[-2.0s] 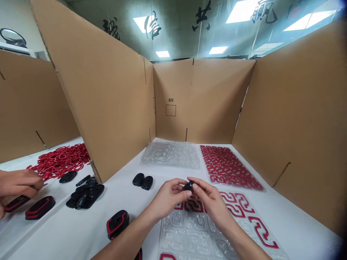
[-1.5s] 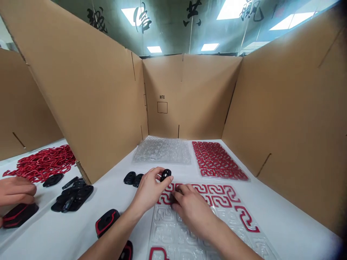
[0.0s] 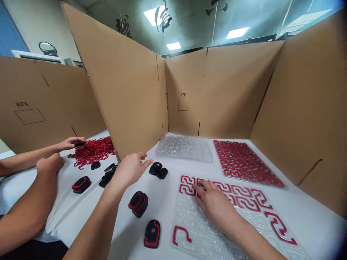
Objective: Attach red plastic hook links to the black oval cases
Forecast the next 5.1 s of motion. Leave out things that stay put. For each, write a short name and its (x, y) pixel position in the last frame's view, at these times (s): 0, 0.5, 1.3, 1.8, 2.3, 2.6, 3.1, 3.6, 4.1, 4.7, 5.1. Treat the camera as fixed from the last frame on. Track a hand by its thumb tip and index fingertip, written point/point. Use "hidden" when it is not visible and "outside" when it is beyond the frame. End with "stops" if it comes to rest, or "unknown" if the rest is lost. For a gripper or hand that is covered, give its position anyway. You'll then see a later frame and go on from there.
black oval case: (138, 201) (144, 188) (198, 178) (204, 190) (205, 184) (201, 186) (197, 184) (197, 183) (201, 183) stops
red plastic hook link: (139, 204) (148, 189) (200, 182) (208, 194) (208, 191) (207, 193) (209, 192) (206, 194) (209, 194) (209, 189) (210, 189)
left hand: (150, 161)/(146, 160) (152, 192)/(150, 186) (200, 175)/(198, 176) (209, 186)/(207, 189) (209, 187)/(207, 188) (207, 189)/(201, 190) (206, 187)/(207, 189) (204, 188)/(205, 189) (206, 189)/(212, 188) (207, 188)/(209, 190) (207, 189)/(209, 186)
right hand: (197, 196)/(192, 188) (197, 198)/(193, 191) (203, 182)/(200, 170) (209, 199)/(203, 182) (214, 195)/(206, 190) (213, 193)/(209, 196) (214, 186)/(211, 189) (207, 201)/(209, 209) (207, 202)/(211, 196) (210, 194)/(211, 191) (213, 193)/(210, 193)

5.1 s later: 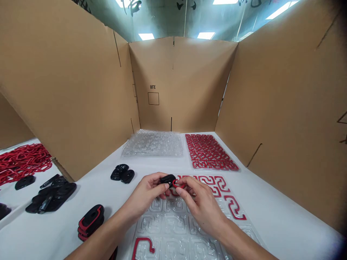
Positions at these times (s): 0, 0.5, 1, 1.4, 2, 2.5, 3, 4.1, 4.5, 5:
black oval case: (168, 180) (168, 180) (166, 181) (169, 182) (170, 187) (170, 186) (165, 181) stops
left hand: (171, 186)/(175, 182) (173, 187)/(175, 182) (172, 184)/(173, 183) (167, 175)/(174, 181) (170, 181)/(176, 183) (172, 182)/(177, 183) (173, 185)/(173, 184) (174, 184)/(172, 189) (172, 184)/(173, 185) (171, 181)/(172, 182)
right hand: (178, 189)/(176, 189) (178, 190)/(176, 190) (179, 187)/(176, 193) (183, 178)/(178, 188) (184, 177)/(180, 182) (183, 178)/(179, 182) (177, 191)/(172, 195) (178, 186)/(179, 196) (181, 184)/(186, 197) (181, 184)/(189, 197)

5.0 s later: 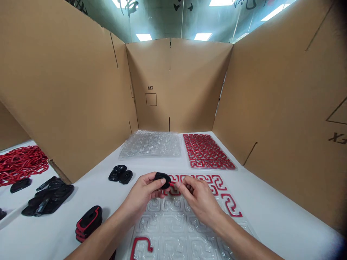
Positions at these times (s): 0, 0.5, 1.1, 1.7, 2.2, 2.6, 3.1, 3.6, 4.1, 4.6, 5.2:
black oval case: (162, 180) (164, 180) (172, 191) (167, 183) (166, 181) (166, 188) (171, 191) (168, 191) (172, 191) (172, 192) (162, 189)
red plastic hook link: (173, 184) (175, 184) (175, 174) (177, 175) (174, 174) (179, 181) (182, 183) (181, 184) (183, 182) (183, 183) (175, 186)
left hand: (169, 180)/(170, 182) (170, 179)/(167, 180) (174, 186)/(178, 180) (173, 188)/(174, 173) (169, 179)/(174, 179) (168, 176)/(176, 189) (175, 189)/(182, 193) (171, 186)/(178, 192) (171, 186)/(175, 198) (172, 188)/(177, 198) (173, 192)/(177, 190)
right hand: (178, 183)/(186, 195) (177, 180)/(179, 191) (178, 178)/(177, 191) (175, 184)/(177, 195) (176, 182)/(176, 194) (185, 174)/(182, 189) (188, 175)/(187, 194) (188, 173)/(187, 190) (188, 172)/(186, 187) (187, 171)/(186, 187) (177, 182)/(178, 187)

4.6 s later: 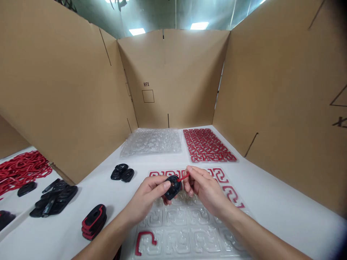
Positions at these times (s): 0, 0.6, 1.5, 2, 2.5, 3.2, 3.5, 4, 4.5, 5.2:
black oval case: (172, 187) (163, 185) (168, 187) (166, 186) (166, 184) (164, 183) (166, 185) (168, 186) (165, 181) (174, 188)
red plastic hook link: (183, 178) (176, 181) (178, 177) (178, 183) (178, 181) (176, 180) (177, 181) (178, 184) (175, 180) (174, 183)
left hand: (172, 183)/(178, 193) (174, 187)/(178, 185) (172, 190)/(179, 186) (174, 185)/(179, 186) (173, 181)/(175, 182) (170, 179)/(170, 181) (171, 181)/(173, 182) (173, 183)/(176, 183) (171, 179)/(173, 176) (182, 198)/(187, 183)
right hand: (187, 166)/(186, 181) (177, 177)/(179, 182) (174, 190)/(178, 185) (177, 179)/(175, 175) (179, 178)/(179, 184) (181, 181)/(176, 182) (181, 182)/(173, 183) (181, 182)/(175, 189) (181, 179)/(178, 184) (179, 174)/(179, 179)

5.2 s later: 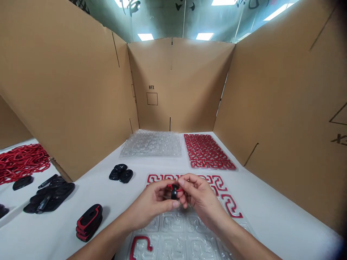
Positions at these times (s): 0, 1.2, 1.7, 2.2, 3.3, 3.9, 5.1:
black oval case: (174, 192) (165, 184) (165, 189) (165, 190) (169, 191) (165, 189) (164, 191)
red plastic hook link: (174, 187) (171, 187) (172, 190) (174, 190) (180, 187) (172, 195) (173, 190)
left hand: (182, 203)/(186, 189) (170, 184)/(172, 193) (173, 183)/(176, 187) (175, 194)/(174, 184) (170, 183)/(181, 188) (170, 178)/(168, 196) (173, 194)/(174, 186)
right hand: (180, 179)/(179, 183) (174, 194)/(172, 198) (178, 192)/(173, 195) (178, 196)/(175, 200) (181, 178)/(178, 192) (170, 202)/(171, 210) (178, 194)/(174, 196)

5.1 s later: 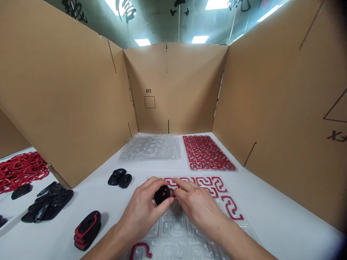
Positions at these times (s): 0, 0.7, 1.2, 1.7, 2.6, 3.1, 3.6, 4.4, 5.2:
red plastic hook link: (172, 193) (173, 188) (175, 190) (175, 191) (178, 191) (175, 187) (177, 186) (178, 187) (185, 182)
left hand: (171, 198)/(172, 189) (171, 188)/(177, 182) (170, 202)/(180, 190) (174, 197)/(178, 188) (175, 198)/(179, 191) (169, 193)/(176, 185) (171, 191)/(177, 189) (172, 194)/(177, 188) (164, 186)/(166, 179)
right hand: (177, 198)/(173, 199) (177, 193)/(171, 190) (177, 188)/(174, 183) (176, 194)/(175, 189) (175, 192)/(180, 196) (178, 181)/(179, 186) (178, 185)/(179, 187) (182, 187)/(180, 189) (187, 181)/(185, 180)

